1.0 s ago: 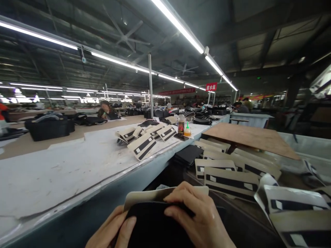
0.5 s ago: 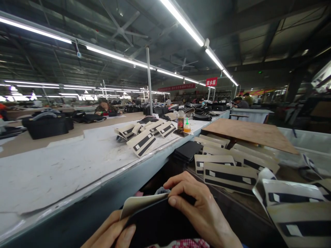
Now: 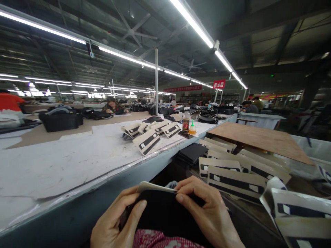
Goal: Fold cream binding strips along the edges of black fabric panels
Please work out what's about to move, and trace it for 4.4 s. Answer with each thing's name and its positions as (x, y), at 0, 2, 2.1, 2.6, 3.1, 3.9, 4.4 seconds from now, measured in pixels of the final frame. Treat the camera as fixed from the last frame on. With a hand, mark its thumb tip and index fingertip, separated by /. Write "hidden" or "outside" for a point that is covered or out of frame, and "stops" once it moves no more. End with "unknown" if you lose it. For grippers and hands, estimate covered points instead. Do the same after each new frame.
black fabric panel with cream backing: (161, 214) (151, 225) (153, 224) (157, 227) (159, 224) (165, 228) (168, 219)

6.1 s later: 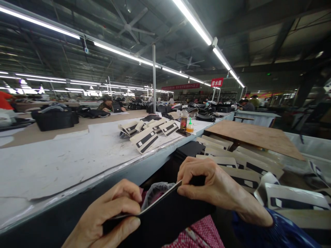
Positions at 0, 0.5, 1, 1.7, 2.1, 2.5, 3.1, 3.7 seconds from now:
black fabric panel with cream backing: (168, 217) (173, 218) (172, 212) (177, 213) (182, 215) (169, 199) (162, 206) (161, 208)
right hand: (176, 188)/(186, 196) (176, 189)/(186, 193) (175, 181)/(179, 184) (177, 186)/(186, 189) (169, 195)/(181, 199) (165, 183)/(168, 184) (172, 200)/(161, 186) (175, 199)/(167, 190)

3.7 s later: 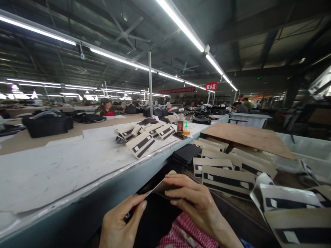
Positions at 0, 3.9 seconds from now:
black fabric panel with cream backing: (156, 215) (181, 212)
right hand: (170, 205)/(163, 195) (190, 175)/(198, 182)

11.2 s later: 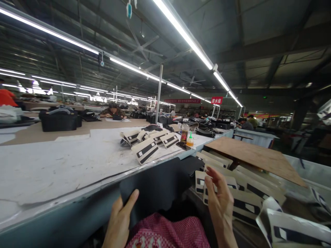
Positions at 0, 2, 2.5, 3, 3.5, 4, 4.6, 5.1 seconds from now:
black fabric panel with cream backing: hidden (169, 218) (174, 234) (170, 220) (168, 237) (166, 238) (165, 240) (166, 242)
right hand: (206, 176)/(206, 167) (179, 205)/(177, 212) (179, 209)/(184, 219) (182, 205)/(185, 216) (184, 213)/(189, 226) (182, 217)/(187, 230) stops

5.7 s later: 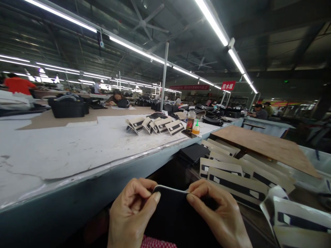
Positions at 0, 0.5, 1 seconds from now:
left hand: (156, 190)/(147, 200) (161, 192)/(160, 184) (157, 187)/(162, 189)

